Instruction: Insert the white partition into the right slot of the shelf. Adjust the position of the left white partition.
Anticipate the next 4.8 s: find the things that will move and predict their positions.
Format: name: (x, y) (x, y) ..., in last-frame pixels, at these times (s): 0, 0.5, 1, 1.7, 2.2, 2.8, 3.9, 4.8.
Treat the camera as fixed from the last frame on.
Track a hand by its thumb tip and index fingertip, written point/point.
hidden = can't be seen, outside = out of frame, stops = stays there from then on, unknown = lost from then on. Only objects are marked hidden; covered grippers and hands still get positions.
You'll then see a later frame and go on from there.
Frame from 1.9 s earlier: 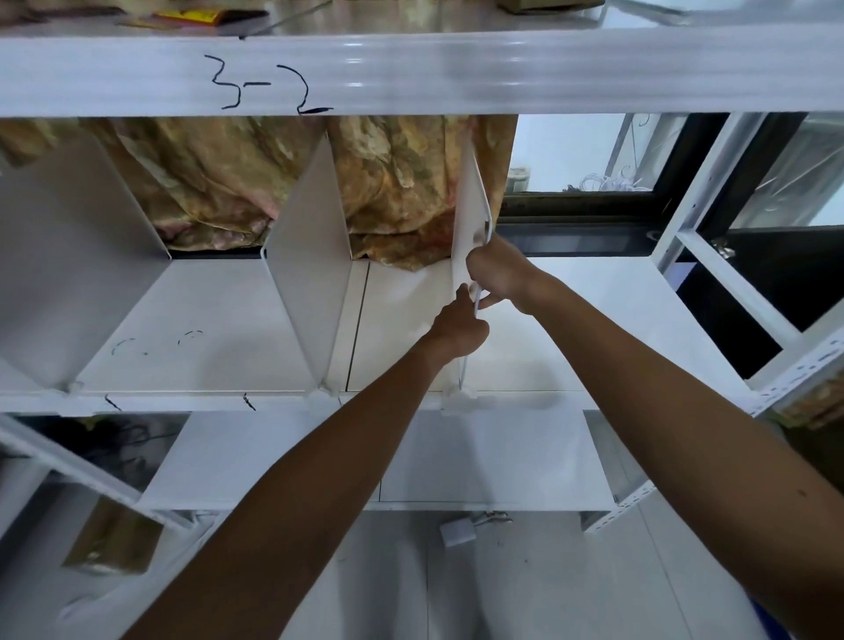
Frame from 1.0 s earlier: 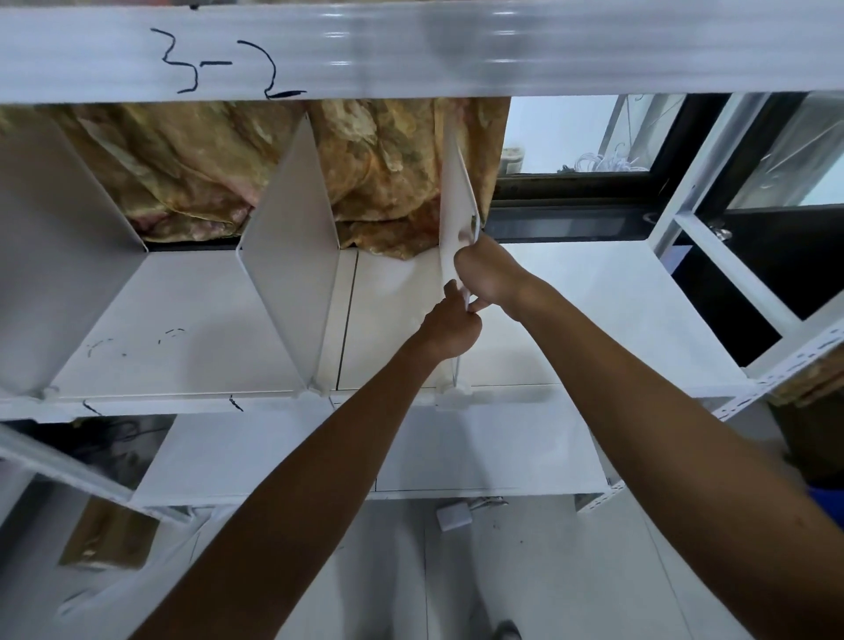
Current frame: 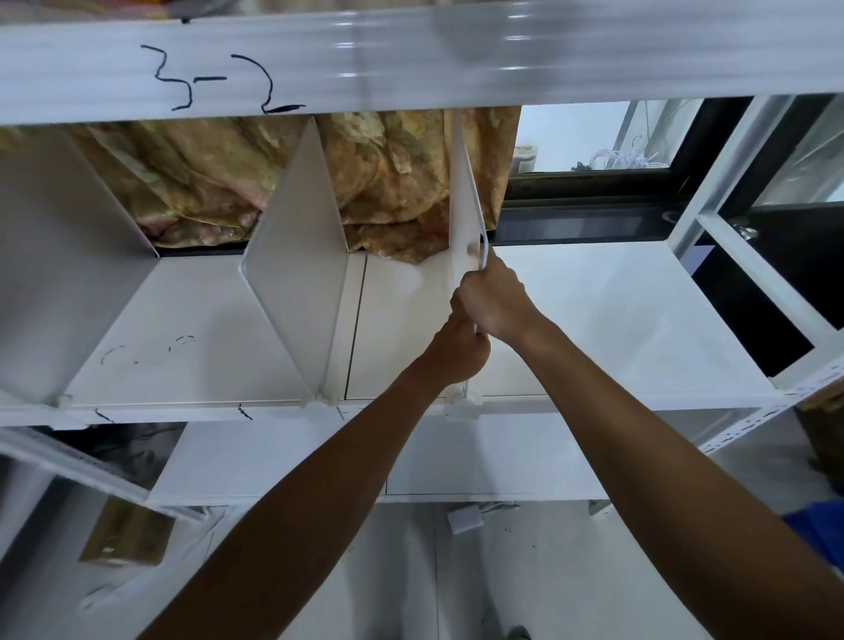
white partition panel: (467, 238) (466, 241) (466, 241) (464, 240) (463, 259) (454, 279) stops
left hand: (470, 335)/(469, 335) (475, 337)/(477, 339) (480, 335)/(475, 341) (474, 337)/(466, 328) (478, 372)/(472, 372) (435, 459)/(443, 459) outside outside
right hand: (467, 275)/(463, 254) (464, 287)/(466, 262) (461, 285)/(465, 268) (466, 299)/(459, 275) (462, 344)/(467, 342) (463, 454)/(462, 463) (184, 611)/(181, 625) (73, 442)/(73, 460)

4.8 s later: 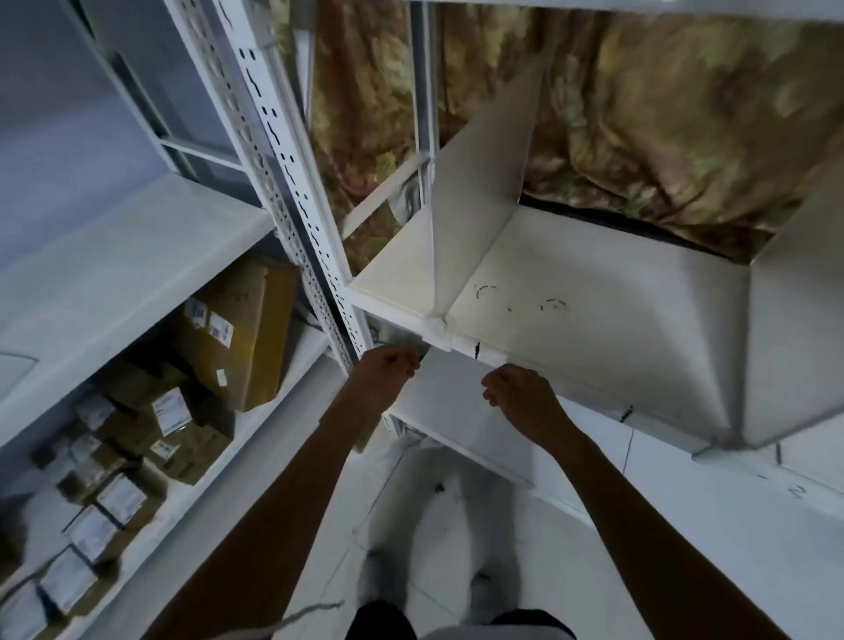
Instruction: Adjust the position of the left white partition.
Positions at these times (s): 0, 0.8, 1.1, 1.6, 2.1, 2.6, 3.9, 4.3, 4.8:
white partition panel: (481, 185) (481, 185) (479, 190) (480, 194) (486, 196) (514, 205) (536, 200) (538, 207) (527, 205)
left hand: (409, 358)/(425, 364) (445, 302)/(430, 321) (436, 301)/(420, 324) (435, 321)/(429, 319) (436, 320)/(431, 319) (461, 332)/(453, 332) (479, 338)/(470, 337) (482, 340)/(473, 339) (476, 335)/(475, 335)
right hand: (490, 379)/(488, 397) (447, 310)/(483, 327) (412, 196)/(443, 216) (431, 225)/(438, 228) (441, 226)/(450, 226) (474, 237)/(478, 235) (499, 253)/(492, 258) (502, 256)/(496, 252) (492, 248)/(492, 246)

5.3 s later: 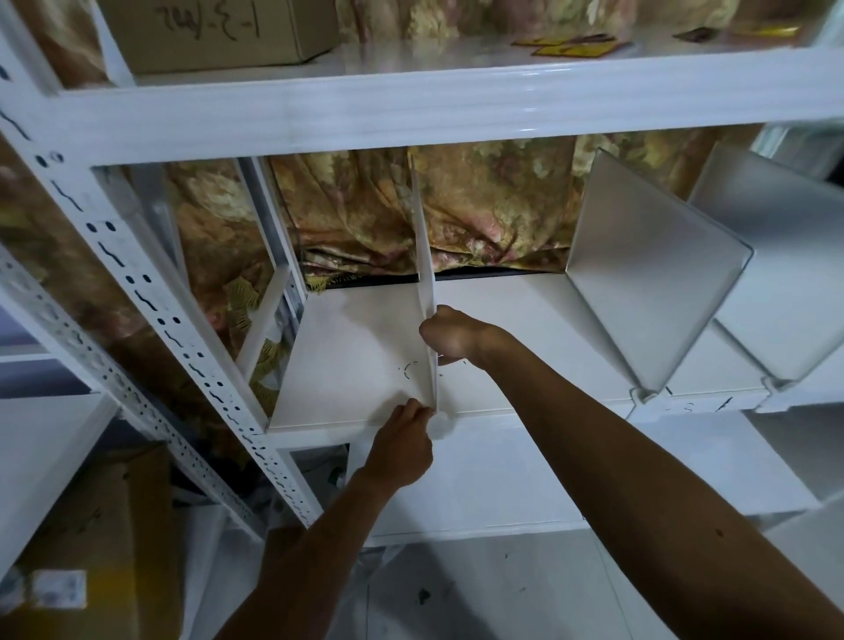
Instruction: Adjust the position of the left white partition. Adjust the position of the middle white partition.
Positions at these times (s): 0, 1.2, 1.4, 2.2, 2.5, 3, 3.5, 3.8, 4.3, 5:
white partition panel: (653, 268) (653, 268) (653, 268) (645, 268) (639, 261) (637, 267) (630, 266) (621, 266) (607, 265) (569, 268)
left hand: (428, 435)/(433, 408) (613, 445)/(590, 438) (640, 415)/(632, 432) (732, 290)/(694, 302) (762, 276)/(693, 228) (723, 312)/(693, 227) (706, 306)/(673, 230) (693, 310)/(659, 252) (669, 309)/(640, 234) (626, 310)/(598, 235)
right hand: (426, 331)/(419, 330) (642, 390)/(645, 407) (673, 371)/(695, 393) (673, 337)/(675, 352) (666, 365)/(654, 378) (663, 384)/(656, 391) (658, 378)/(654, 387) (652, 379)/(647, 388) (622, 383)/(620, 388) (592, 384)/(588, 389)

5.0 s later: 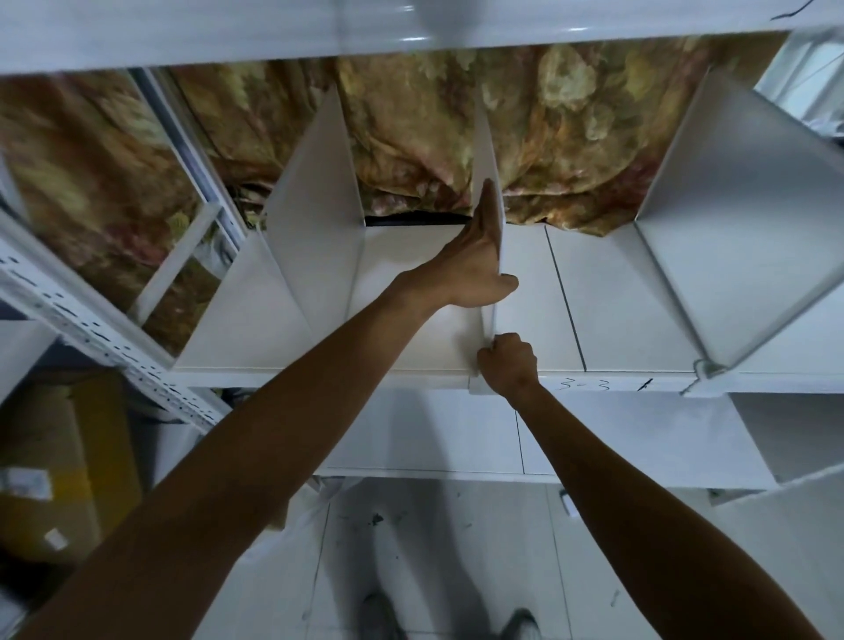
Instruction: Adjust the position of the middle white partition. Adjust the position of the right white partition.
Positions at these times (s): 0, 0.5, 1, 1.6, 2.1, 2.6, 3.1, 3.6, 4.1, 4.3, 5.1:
white partition panel: (738, 218) (738, 218) (738, 218) (738, 218) (738, 218) (738, 218) (738, 218) (738, 218) (739, 225) (755, 226) (743, 225)
left hand: (510, 278)/(491, 185) (500, 275)/(481, 184) (506, 275)/(491, 187) (496, 277)/(498, 259) (489, 340)/(475, 371) (534, 373)/(531, 386) (610, 421)/(620, 436) (737, 342)/(727, 326) outside/(800, 203) outside/(830, 189) (842, 270)/(829, 177)
right hand: (490, 353)/(491, 357) (483, 351)/(485, 353) (475, 358)/(473, 365) (480, 346)/(474, 332) (509, 366)/(492, 347) (626, 412)/(608, 408) (750, 480)/(729, 484) (784, 393)/(768, 397) (741, 353)/(736, 367) (739, 352)/(738, 372) (726, 361)/(736, 376)

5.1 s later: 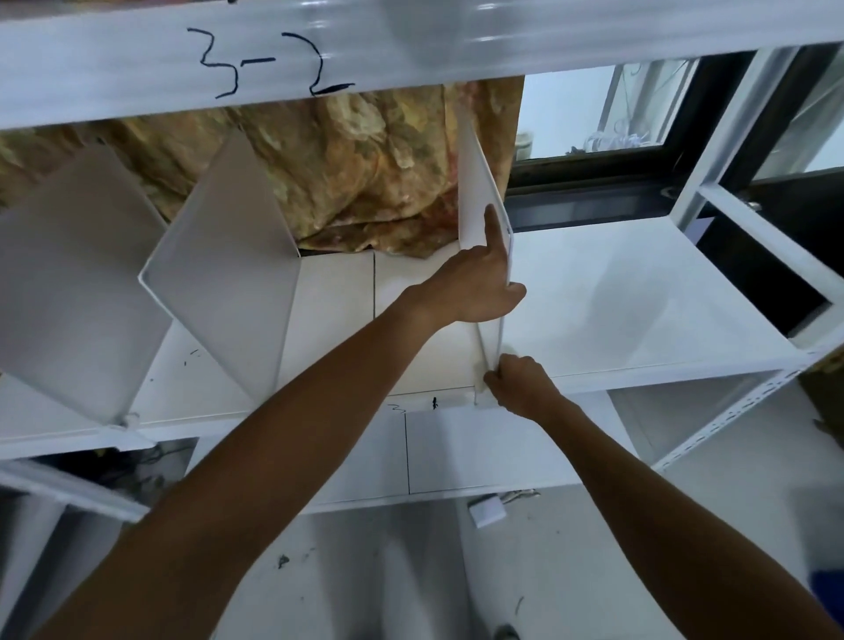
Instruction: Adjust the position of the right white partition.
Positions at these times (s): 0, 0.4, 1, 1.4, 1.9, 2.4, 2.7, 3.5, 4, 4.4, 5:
white partition panel: (485, 244) (483, 243) (455, 244) (446, 246) (449, 243) (444, 245) (443, 245) (434, 245) (427, 245) (424, 245) (417, 248)
left hand: (514, 286)/(493, 202) (512, 283)/(488, 198) (474, 285)/(444, 252) (466, 285)/(443, 242) (478, 288)/(447, 204) (461, 286)/(439, 232) (459, 282)/(445, 234) (446, 284)/(428, 254) (438, 284)/(419, 252) (430, 289)/(406, 262) (425, 290)/(396, 257)
right hand: (492, 372)/(503, 385) (493, 371)/(505, 382) (462, 375)/(473, 391) (453, 375)/(466, 391) (453, 369)/(464, 380) (450, 340)/(435, 338) (448, 339)/(430, 340) (440, 339)/(420, 338) (431, 339)/(418, 335) (427, 341)/(414, 338) (422, 340)/(411, 339)

